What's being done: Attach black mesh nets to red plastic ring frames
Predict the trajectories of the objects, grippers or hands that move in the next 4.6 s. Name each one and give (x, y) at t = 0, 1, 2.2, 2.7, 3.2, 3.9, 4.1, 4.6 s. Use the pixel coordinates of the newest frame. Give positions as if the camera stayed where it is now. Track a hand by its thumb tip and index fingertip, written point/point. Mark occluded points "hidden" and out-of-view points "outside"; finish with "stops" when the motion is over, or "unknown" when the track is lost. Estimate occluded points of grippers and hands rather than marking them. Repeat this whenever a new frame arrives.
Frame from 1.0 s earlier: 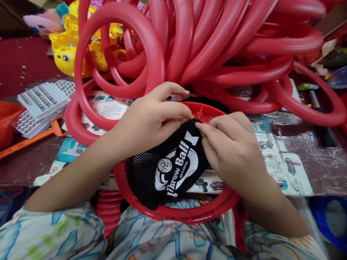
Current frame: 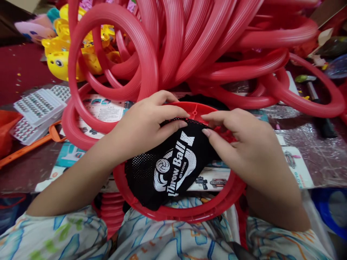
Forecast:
red plastic ring frame: (179, 161) (182, 159) (165, 169) (173, 164) (174, 160) (174, 155) stops
black mesh net with white logo: (169, 164) (170, 163) (155, 172) (158, 166) (162, 164) (163, 159) stops
left hand: (183, 121)/(188, 117) (176, 123)/(195, 115) (145, 113)/(151, 98) (167, 114)/(174, 95) (180, 119)/(176, 115) (179, 105)/(174, 109) (178, 105)/(173, 107) (176, 106)/(172, 110)
right hand: (209, 128)/(201, 118) (212, 119)/(211, 106) (178, 149)/(174, 151) (192, 146)/(177, 147) (193, 138)/(191, 137) (195, 127)/(190, 121) (195, 127)/(189, 118) (199, 123)/(189, 117)

